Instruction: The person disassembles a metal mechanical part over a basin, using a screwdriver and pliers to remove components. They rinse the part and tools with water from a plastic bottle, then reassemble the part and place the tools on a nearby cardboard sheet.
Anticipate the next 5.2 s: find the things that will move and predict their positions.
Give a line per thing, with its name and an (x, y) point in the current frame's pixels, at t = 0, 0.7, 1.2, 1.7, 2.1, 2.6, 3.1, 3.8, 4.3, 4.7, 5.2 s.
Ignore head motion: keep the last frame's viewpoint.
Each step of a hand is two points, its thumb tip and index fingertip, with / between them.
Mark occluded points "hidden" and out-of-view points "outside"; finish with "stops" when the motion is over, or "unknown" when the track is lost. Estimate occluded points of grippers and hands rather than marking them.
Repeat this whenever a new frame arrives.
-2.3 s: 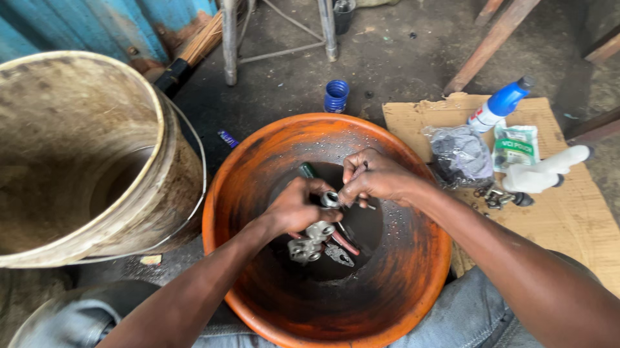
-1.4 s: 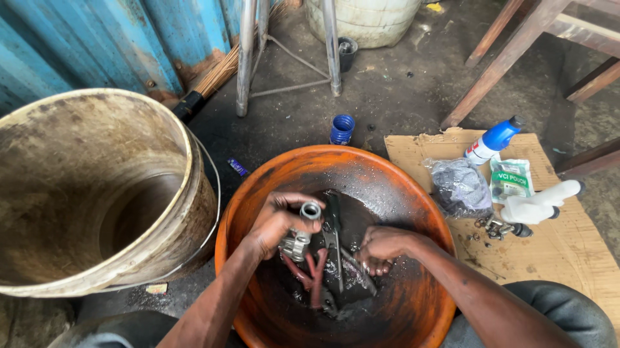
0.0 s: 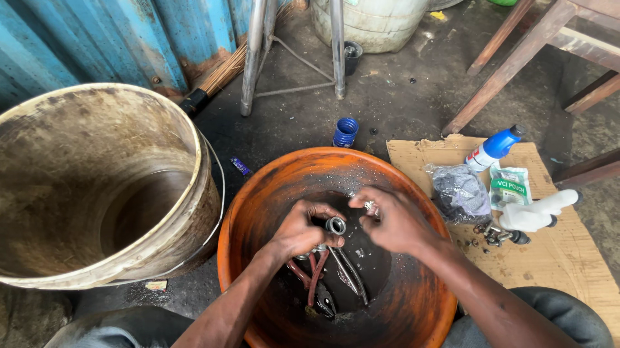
silver metal master cylinder body: (326, 234) (331, 230) (286, 234) (285, 235) (325, 221) (316, 212) (322, 215) (325, 216) (328, 218) (326, 215) (323, 219)
small dark scouring wad: (369, 206) hidden hidden hidden hidden (316, 209) (341, 220) (363, 229) (353, 205) (364, 223) (375, 241)
left hand: (342, 245)/(343, 225) (327, 243)/(339, 218) (326, 247)/(333, 203) (326, 243)/(336, 196) (335, 232)/(334, 207) (333, 222)/(328, 210) (333, 228)/(330, 212) (336, 226)/(337, 197) (339, 235)/(337, 211) (336, 231)/(332, 206) (329, 236)/(331, 211)
right hand: (363, 223)/(355, 203) (342, 233)/(340, 218) (339, 235)/(332, 210) (332, 230)/(336, 200) (345, 238)/(347, 245) (342, 216)/(322, 190) (349, 229)/(294, 182) (359, 222)/(370, 231) (337, 186)/(344, 206) (352, 182)/(352, 196) (351, 234)/(359, 243)

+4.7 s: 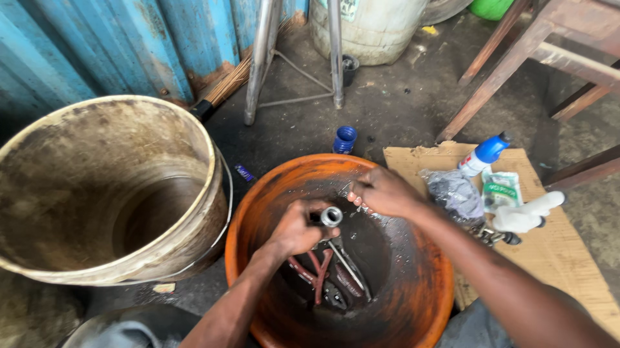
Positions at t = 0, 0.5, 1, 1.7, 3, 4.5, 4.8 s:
silver metal master cylinder body: (326, 219) (323, 223) (325, 222) (325, 221) (331, 246) (331, 198) (327, 201)
small dark scouring wad: (362, 226) (373, 244) (363, 234) (346, 217) hidden hidden hidden
left hand: (336, 234)/(332, 211) (330, 239)/(331, 215) (332, 238)/(334, 217) (331, 238)/(334, 217) (305, 187)/(302, 192) (336, 203)/(325, 186) (331, 201)/(322, 188)
right hand: (350, 188)/(351, 201) (350, 237)/(358, 246) (342, 194)/(342, 208) (332, 200)/(334, 222) (340, 228)/(346, 193) (362, 198)/(330, 213) (366, 193)/(327, 219)

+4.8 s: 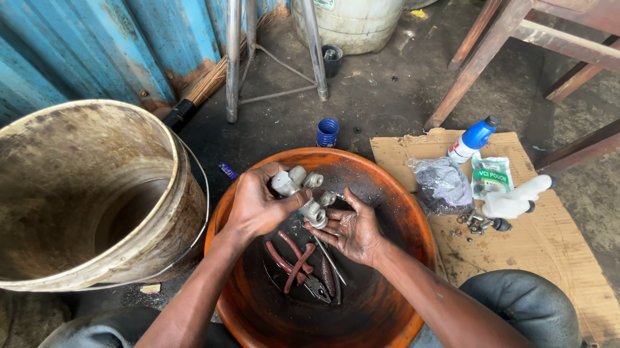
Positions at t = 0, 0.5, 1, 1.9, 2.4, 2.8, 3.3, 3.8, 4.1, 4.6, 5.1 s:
silver metal master cylinder body: (303, 195) (295, 200) (291, 231) (283, 223) (295, 228) (296, 226) (291, 223) (292, 223) (285, 221) stops
green-handled screwdriver: (318, 242) (318, 242) (318, 242) (317, 223) (318, 194) (312, 208) (311, 214) (312, 218) (316, 247) (318, 240) (307, 248)
left hand: (307, 195)/(298, 182) (294, 196)/(283, 191) (269, 189)/(291, 199) (266, 187)/(294, 202) (276, 196)/(304, 204) (276, 195)/(302, 205) (270, 194)/(297, 201) (273, 191)/(295, 191) (267, 189)/(289, 190) stops
right hand: (349, 185)/(312, 214) (343, 224)/(336, 206) (323, 223)/(327, 236) (341, 253)/(340, 249) (309, 222)/(312, 218) (301, 234)/(306, 229) (304, 229)/(306, 230) (306, 233)/(311, 236) (304, 240)/(312, 242) (308, 238)/(314, 237) (301, 242)/(309, 244)

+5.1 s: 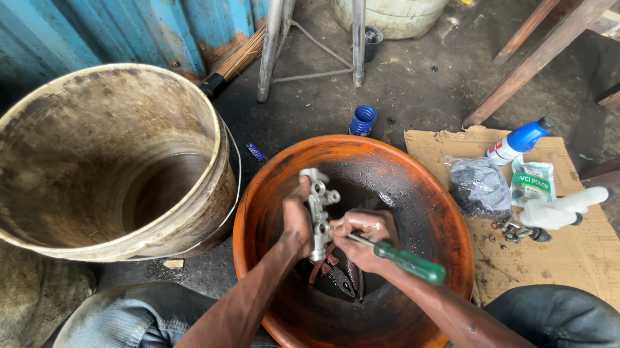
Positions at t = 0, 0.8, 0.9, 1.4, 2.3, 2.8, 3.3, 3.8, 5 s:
green-handled screwdriver: (384, 250) (377, 250) (380, 239) (381, 229) (386, 250) (371, 253) (382, 235) (385, 229) (370, 196)
left hand: (302, 175)/(325, 181) (303, 171)/(327, 177) (297, 173)/(324, 178) (284, 174)/(317, 181) (274, 174)/(313, 181) (295, 168)/(323, 177) (291, 168)/(321, 179) (282, 168)/(316, 176) (298, 165)/(329, 181)
right hand: (333, 233)/(341, 237) (332, 236)/(339, 239) (331, 235)/(339, 237) (329, 231)/(336, 230) (328, 229)/(336, 228) (333, 237)/(337, 238) (328, 237)/(336, 238) (334, 228)/(334, 225) (327, 223)/(324, 218)

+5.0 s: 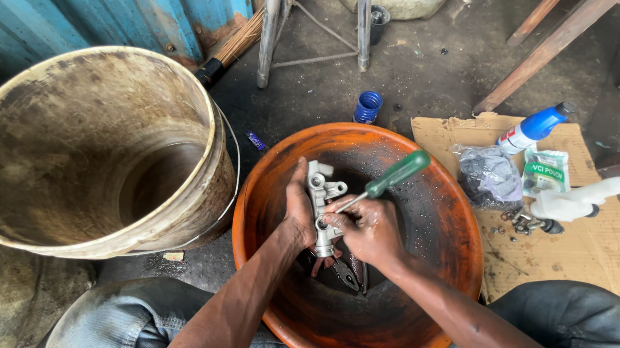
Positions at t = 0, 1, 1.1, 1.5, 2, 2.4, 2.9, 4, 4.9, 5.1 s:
green-handled screwdriver: (374, 189) (377, 211) (369, 199) (363, 215) (381, 229) (363, 271) (377, 234) (371, 212) stops
left hand: (299, 157)/(331, 173) (301, 158)/(330, 178) (302, 159)/(331, 178) (295, 163)/(325, 178) (277, 170)/(312, 176) (278, 172)/(313, 183) (281, 166)/(315, 173) (281, 159)/(313, 172) (291, 162)/(319, 179) (297, 164)/(323, 179)
right hand: (329, 218)/(326, 212) (345, 221)/(331, 223) (343, 218)/(330, 221) (344, 225)/(328, 224) (348, 219)/(335, 220) (338, 232)/(328, 232) (340, 221)/(330, 221) (362, 263)/(360, 253) (343, 231)/(336, 222) (338, 233)/(331, 227)

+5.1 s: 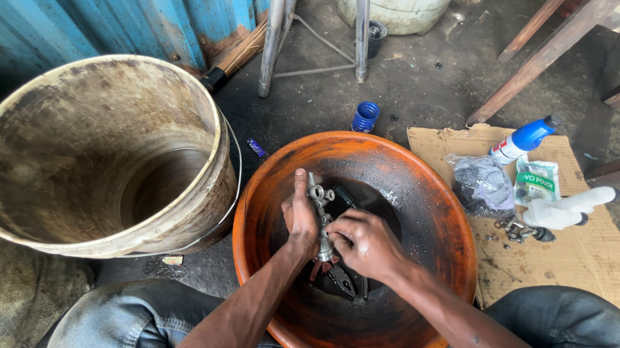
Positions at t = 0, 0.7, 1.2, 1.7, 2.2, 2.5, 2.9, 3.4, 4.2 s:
silver metal master cylinder body: (321, 215) (328, 220) (331, 216) (325, 220) (325, 211) (326, 218) (328, 217) (323, 224) (330, 226)
left hand: (296, 170)/(321, 185) (322, 168)/(319, 200) (321, 172)/(325, 189) (316, 170)/(334, 198) (309, 167)/(317, 180) (315, 170)/(319, 198) (312, 176)/(324, 182) (336, 181)/(324, 207) (342, 183)/(332, 197)
right hand: (335, 237)/(328, 232) (347, 246)/(346, 246) (337, 230)/(340, 232) (337, 247)/(340, 242) (338, 227)/(343, 225) (338, 233)/(339, 230) (342, 231)/(348, 230) (343, 243)/(337, 241) (340, 245)/(333, 240)

